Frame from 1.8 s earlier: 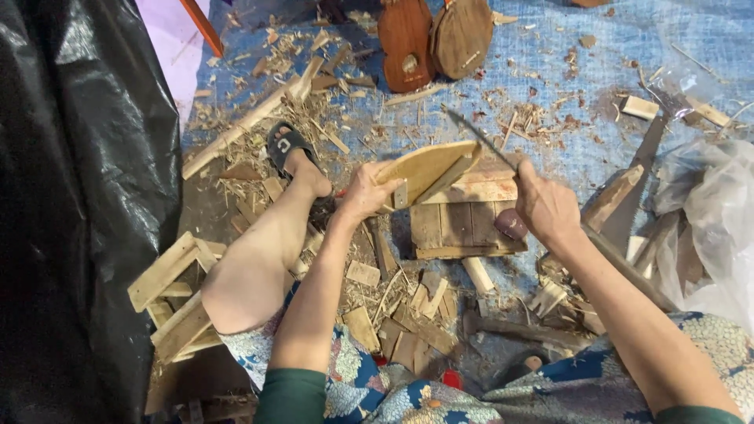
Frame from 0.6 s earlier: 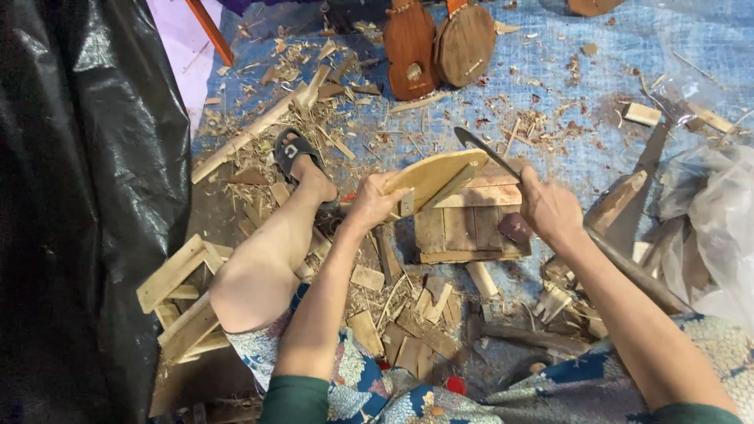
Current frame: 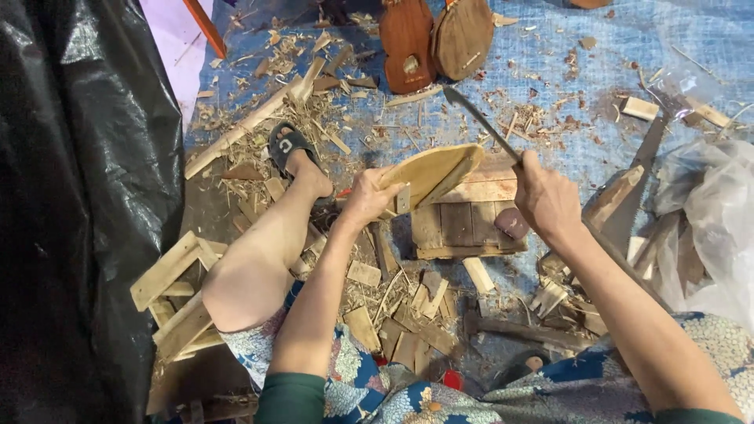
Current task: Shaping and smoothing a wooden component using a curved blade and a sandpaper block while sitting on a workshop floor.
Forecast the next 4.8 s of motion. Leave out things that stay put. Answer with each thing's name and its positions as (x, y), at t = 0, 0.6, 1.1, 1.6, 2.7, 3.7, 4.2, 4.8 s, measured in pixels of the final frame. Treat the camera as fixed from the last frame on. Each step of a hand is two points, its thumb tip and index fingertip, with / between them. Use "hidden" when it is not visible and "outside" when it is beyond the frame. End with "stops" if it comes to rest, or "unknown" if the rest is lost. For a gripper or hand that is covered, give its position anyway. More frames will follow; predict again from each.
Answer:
oval wooden board with braces: (431, 174) (430, 171) (436, 167) (438, 171) (423, 171) (437, 187) (451, 199) (450, 202)
curved sickle blade: (507, 147) (493, 152) (508, 136) (501, 144) (577, 220) (555, 230) stops
dark red sandpaper block: (511, 223) (511, 223) (511, 223) (511, 223) (511, 223) (513, 224) (481, 160) hidden
left hand: (404, 189)/(405, 173) (406, 187)/(411, 169) (408, 188)/(411, 174) (414, 189)/(417, 172) (402, 182)/(399, 174) (417, 209)/(422, 198) (431, 225)/(445, 202) (430, 227)/(440, 204)
right hand: (516, 172)/(527, 170) (503, 170)/(515, 168) (516, 160)/(527, 159) (514, 167)/(524, 168) (587, 250)/(596, 228) (514, 221)/(535, 216) (509, 170)/(493, 162) (490, 181)/(475, 161)

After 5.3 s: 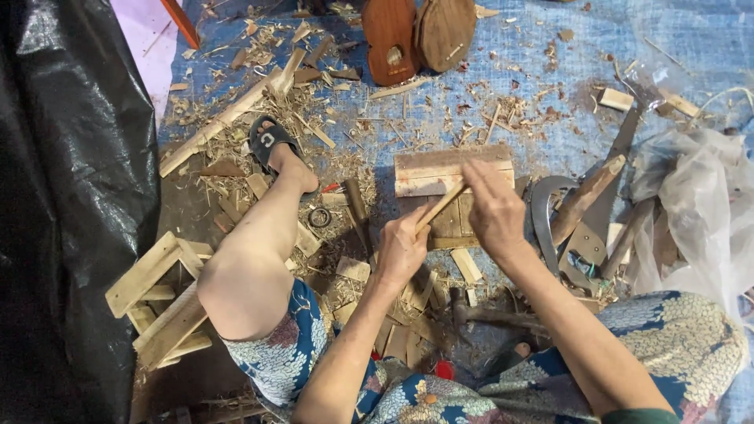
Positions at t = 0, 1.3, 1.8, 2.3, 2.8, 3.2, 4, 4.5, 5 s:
right hand: (478, 179)/(462, 163) (478, 171)/(465, 150) (479, 170)/(465, 149) (472, 180)/(458, 161) (476, 167)/(461, 158) (474, 176)/(454, 164) (470, 176)/(453, 168) (479, 176)/(460, 166) (492, 174)/(474, 158)

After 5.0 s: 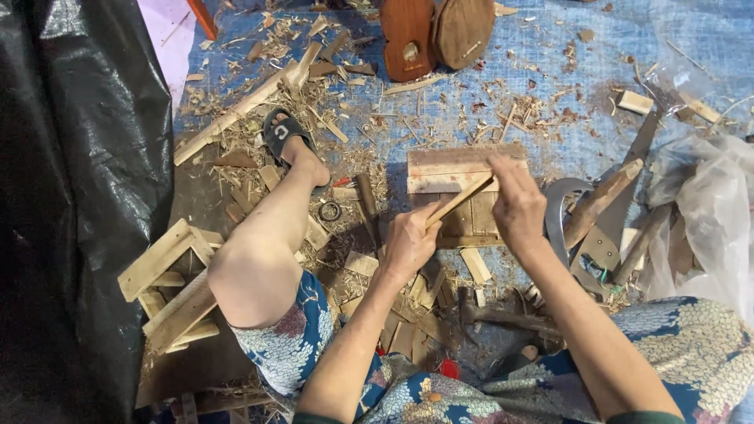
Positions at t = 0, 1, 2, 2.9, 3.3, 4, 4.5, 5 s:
oval wooden board with braces: (459, 198) (453, 200) (456, 198) (457, 195) (449, 192) stops
left hand: (437, 225)/(447, 207) (436, 223)/(447, 203) (436, 222)/(446, 203) (438, 222)/(448, 201) (431, 218)/(440, 198) (428, 217)/(431, 199) (434, 220)/(440, 199) (433, 219)/(438, 200)
right hand: (505, 173)/(486, 156) (490, 174)/(473, 160) (496, 168)/(482, 150) (495, 169)/(479, 153) (517, 162)/(503, 150) (478, 164)/(471, 142) (482, 164)/(468, 142) (487, 160)/(470, 143)

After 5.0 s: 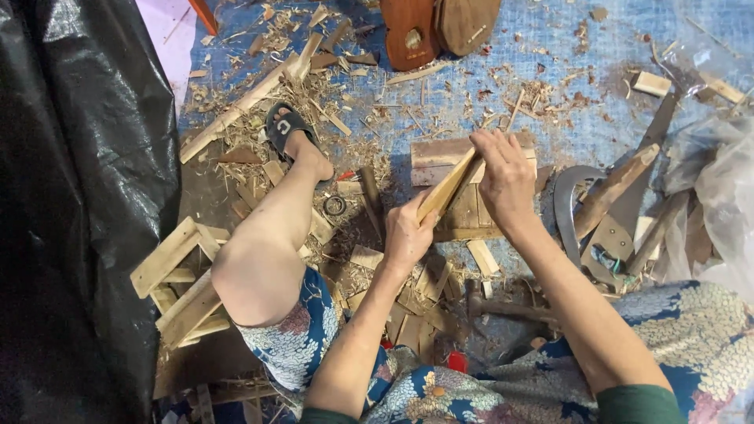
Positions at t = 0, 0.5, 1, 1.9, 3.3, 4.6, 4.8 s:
dark red sandpaper block: hidden hidden hidden (514, 156) (485, 157) hidden hidden
left hand: (435, 212)/(440, 192) (436, 211)/(444, 193) (435, 214)/(443, 194) (433, 214)/(439, 194) (439, 205)/(462, 168) (433, 214)/(438, 189) (437, 214)/(444, 189)
right hand: (489, 149)/(471, 132) (490, 160)/(468, 144) (493, 163)/(474, 145) (526, 161)/(518, 144) (490, 164)/(477, 148) (472, 170)/(456, 154) (465, 173)/(447, 160)

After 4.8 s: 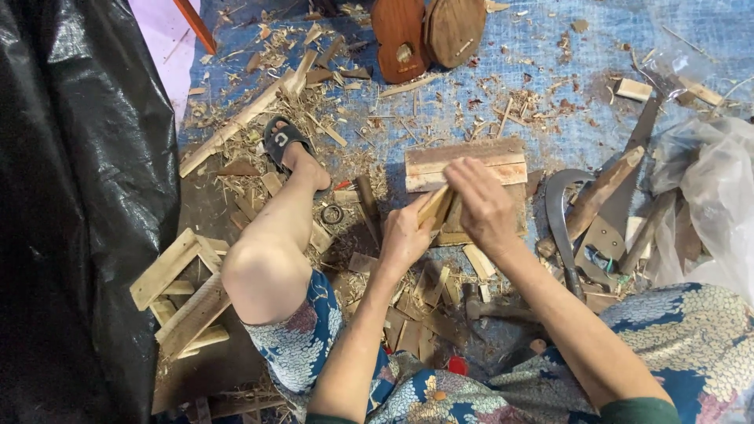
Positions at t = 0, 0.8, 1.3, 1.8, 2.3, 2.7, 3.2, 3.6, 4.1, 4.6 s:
right hand: (460, 180)/(443, 168) (471, 185)/(454, 171) (466, 183)/(451, 168) (467, 185)/(447, 170) (465, 180)/(446, 163) (478, 169)/(464, 149) (463, 180)/(445, 163) (481, 174)/(463, 149) (482, 171)/(463, 149) (471, 179)/(453, 158)

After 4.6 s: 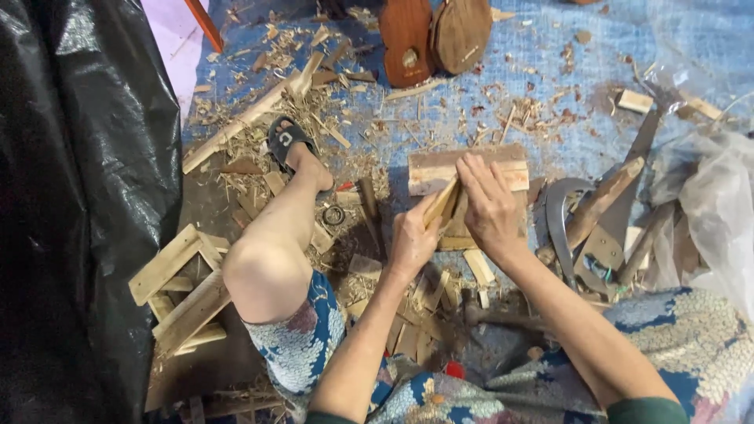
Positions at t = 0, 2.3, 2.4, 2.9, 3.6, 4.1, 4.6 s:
oval wooden board with braces: (443, 203) (481, 216) (483, 214) (475, 211) (447, 210) stops
dark red sandpaper block: hidden (553, 184) (555, 181) (547, 179) (509, 157) hidden hidden
left hand: (441, 218)/(446, 195) outside outside (450, 230)/(437, 210) (431, 231)/(430, 222) (434, 234)/(436, 221) (434, 232)/(436, 219)
right hand: (474, 182)/(457, 160) (560, 185)/(556, 183) (561, 186)/(557, 184) (551, 182)/(547, 181) (516, 165)/(507, 149) (492, 172)/(482, 155) (489, 173)/(477, 154)

